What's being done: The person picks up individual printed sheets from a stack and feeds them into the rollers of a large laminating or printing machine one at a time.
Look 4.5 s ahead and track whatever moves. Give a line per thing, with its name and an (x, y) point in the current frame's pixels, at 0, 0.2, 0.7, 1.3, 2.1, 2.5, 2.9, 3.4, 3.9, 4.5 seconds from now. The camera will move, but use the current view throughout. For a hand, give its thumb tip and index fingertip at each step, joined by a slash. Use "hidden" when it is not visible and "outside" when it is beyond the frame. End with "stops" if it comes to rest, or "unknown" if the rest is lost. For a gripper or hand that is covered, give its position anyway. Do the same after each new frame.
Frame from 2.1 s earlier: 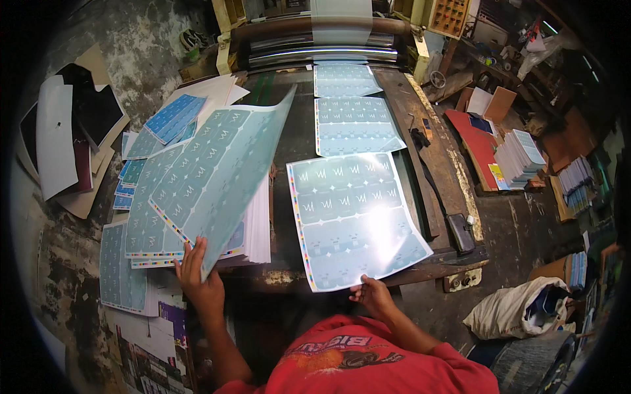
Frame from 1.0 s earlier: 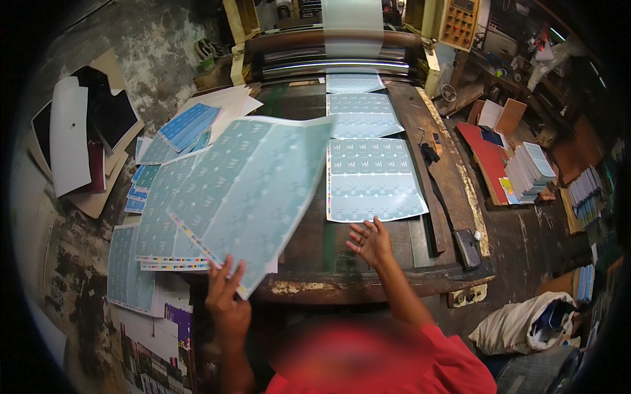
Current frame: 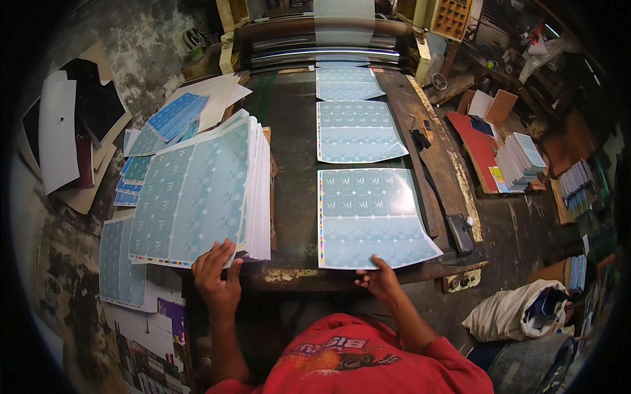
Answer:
teal printed sheet: (372, 217) (370, 202) (363, 183) (355, 107) stops
teal printed sheet: (189, 200) (187, 200) (197, 192) (355, 226) (370, 212) (368, 148) stops
teal printed sheet: hidden hidden hidden (196, 197) (184, 201) (167, 195) (321, 218) (372, 250) (388, 237) (396, 217)
teal printed sheet: hidden hidden hidden hidden hidden (219, 195) (219, 195) (194, 197) (208, 183) (231, 154)
left hand: (239, 258)/(232, 247) (235, 256)/(231, 247) (215, 253)/(215, 243) (299, 299)/(283, 265) (243, 255)/(229, 237) (168, 245)/(182, 233) (317, 328)/(310, 296) (232, 244)/(227, 245) (216, 251)/(212, 238) (196, 248)/(195, 242)
right hand: (375, 255)/(364, 263) (376, 238)/(361, 245) (365, 225)/(358, 225) (367, 271)/(358, 275) (380, 260)/(365, 264) (380, 263)/(374, 256) (376, 264)/(366, 252) (375, 300)/(368, 302) (374, 282)/(359, 286) (374, 270)/(376, 263)

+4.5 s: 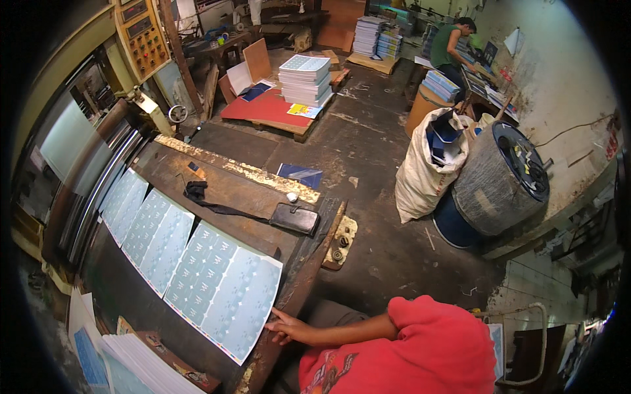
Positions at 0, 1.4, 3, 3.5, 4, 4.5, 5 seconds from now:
teal printed sheet: (222, 291) (105, 214) stops
teal printed sheet: (123, 374) (246, 345) (192, 262) (103, 215) stops
teal printed sheet: hidden hidden (264, 324) (256, 322) (236, 306) (218, 283) (199, 264)
teal printed sheet: hidden hidden hidden hidden (302, 316) (277, 331) (268, 329)
left hand: outside (268, 390)/(276, 388) (210, 329)/(188, 316) (312, 371)/(297, 344) (280, 354)/(272, 335) (254, 333)/(250, 312) (227, 318)/(217, 293)
right hand: (269, 324)/(270, 310) (319, 354)/(307, 340) (308, 350)/(303, 337) (307, 347)/(300, 338) (298, 330)/(297, 334) (304, 338)/(304, 341) (303, 345)/(301, 346)

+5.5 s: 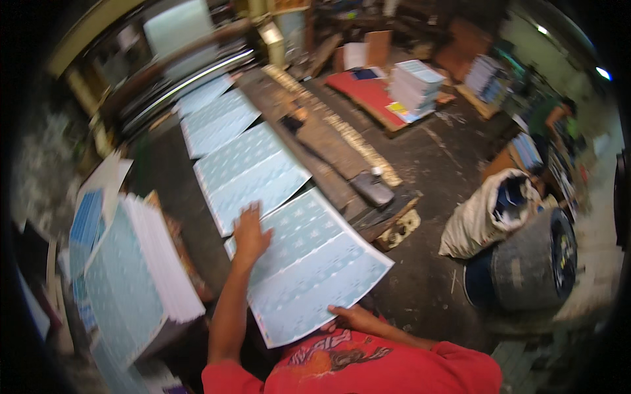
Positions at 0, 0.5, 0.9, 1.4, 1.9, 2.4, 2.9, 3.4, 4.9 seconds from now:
teal printed sheet: (249, 175) (210, 113) stops
teal printed sheet: (306, 266) (288, 250) (277, 225) (264, 203) (195, 104) stops
teal printed sheet: (123, 286) (123, 286) (122, 291) (122, 293) (165, 251) (283, 251) (286, 236) (276, 215) (222, 149)
teal printed sheet: hidden hidden hidden hidden (103, 322) (103, 322) (117, 283) (125, 267) (283, 246)
left hand: (270, 233)/(257, 203) (195, 323)/(143, 286) (162, 317)/(155, 303) (153, 314)/(160, 311) (213, 328)/(214, 325) (195, 322)/(148, 295) (153, 315)/(156, 302) (153, 314)/(151, 306) (166, 317)/(154, 301)
right hand: (329, 308)/(324, 308) (328, 283)/(322, 291) (313, 253)/(306, 264) (296, 229)/(289, 239) (278, 239)/(259, 244) (312, 290)/(308, 297) (305, 276)/(298, 286) (295, 267)/(294, 258) (322, 281)/(313, 293)

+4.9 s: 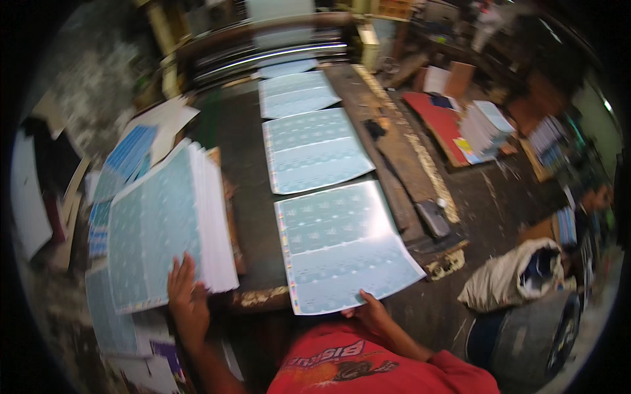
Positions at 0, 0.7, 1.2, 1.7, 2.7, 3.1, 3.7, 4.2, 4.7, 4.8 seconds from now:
teal printed sheet: (345, 246) (342, 213) (324, 186) (273, 94) stops
teal printed sheet: (153, 231) (153, 231) (152, 235) (227, 212) (327, 223) (290, 167) stops
teal printed sheet: hidden hidden hidden (128, 258) (140, 244) (136, 261) (324, 256) (338, 265) (324, 237) (327, 231)
teal printed sheet: hidden hidden hidden hidden hidden hidden (144, 252) (153, 247) (142, 266) (142, 263)
left hand: (199, 282)/(189, 260) (176, 275)/(174, 259) (195, 276)/(187, 264) (262, 312)/(260, 302) (195, 279)/(188, 263) (203, 288)/(208, 282) (231, 293)/(188, 256) (190, 276)/(188, 260) (203, 271)/(190, 258) (207, 273)/(197, 261)
right hand: (360, 290)/(346, 298) (312, 272)/(318, 255) (312, 194)/(320, 179) (321, 250)/(303, 244) (358, 257)/(341, 269) (357, 245)/(347, 248) (359, 290)/(352, 294) (366, 305)/(355, 310) (367, 263)/(357, 265) (367, 261)/(357, 262)

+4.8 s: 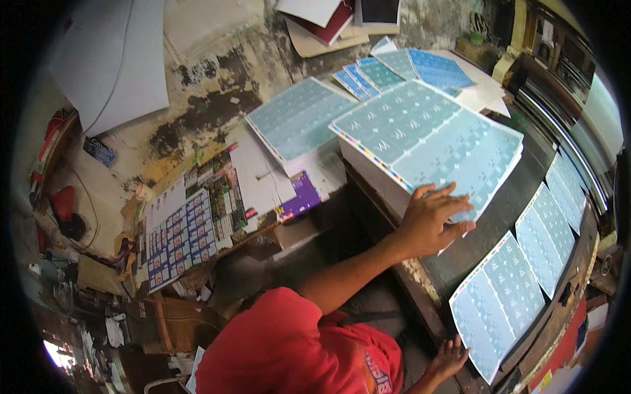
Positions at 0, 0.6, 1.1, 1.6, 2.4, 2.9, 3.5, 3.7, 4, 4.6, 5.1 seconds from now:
teal printed sheet: (498, 305) (564, 222) stops
teal printed sheet: (429, 146) (492, 201) (478, 312) (469, 334) (578, 203) stops
teal printed sheet: hidden (391, 128) (391, 128) (396, 128) (447, 170) (466, 319) (445, 347) (474, 310) (484, 315) (501, 301) (581, 260)
teal printed sheet: hidden hidden hidden hidden (437, 152) (437, 152) (437, 152) (437, 152) (437, 152) (437, 152) (407, 163)
left hand: (470, 226)/(468, 210) (459, 294)/(465, 292) (455, 257)/(488, 197) (465, 219)/(468, 198) (467, 252)/(463, 248) (473, 300)/(479, 286) (548, 302)/(550, 286) unknown
right hand: (471, 350)/(465, 341) (477, 349)/(476, 328) (438, 349)/(430, 343) (422, 366)/(411, 357) (461, 356)/(462, 343) (441, 355)/(437, 351) (406, 385)/(401, 377) (437, 381)/(429, 371) (467, 362)/(457, 355) (467, 347)/(467, 343) (440, 207)/(443, 195)

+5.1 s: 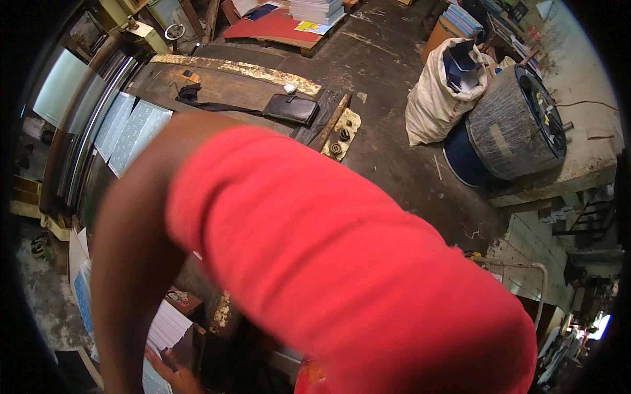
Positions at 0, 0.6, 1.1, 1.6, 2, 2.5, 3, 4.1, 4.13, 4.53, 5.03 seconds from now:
teal printed sheet: (153, 374) (125, 354) (120, 247) (125, 249) (46, 248) stops
teal printed sheet: hidden (107, 314) (107, 314) (114, 346) (107, 347) (216, 214) (246, 219) (184, 193) stops
teal printed sheet: hidden hidden hidden hidden hidden (106, 356) (111, 350) (97, 337) (96, 331) (209, 218) (241, 227)
left hand: (178, 342)/(147, 336) (144, 380)/(143, 374) (179, 339)/(142, 333) (146, 351)/(147, 343) (142, 368)/(145, 353) (167, 343)/(147, 336) (162, 344)/(150, 343) (164, 353)/(161, 344) (172, 350)/(169, 341) (168, 338)/(140, 336) (161, 341)/(148, 342)
right hand: outside/(145, 384) (177, 305)/(175, 296) (226, 247)/(230, 255) (248, 222)/(249, 236) (233, 222)/(233, 221) (260, 234)/(261, 236) (301, 247)/(301, 253) (246, 219)/(241, 216) (242, 221)/(237, 220) (269, 231)/(267, 235) (303, 249)/(303, 259)

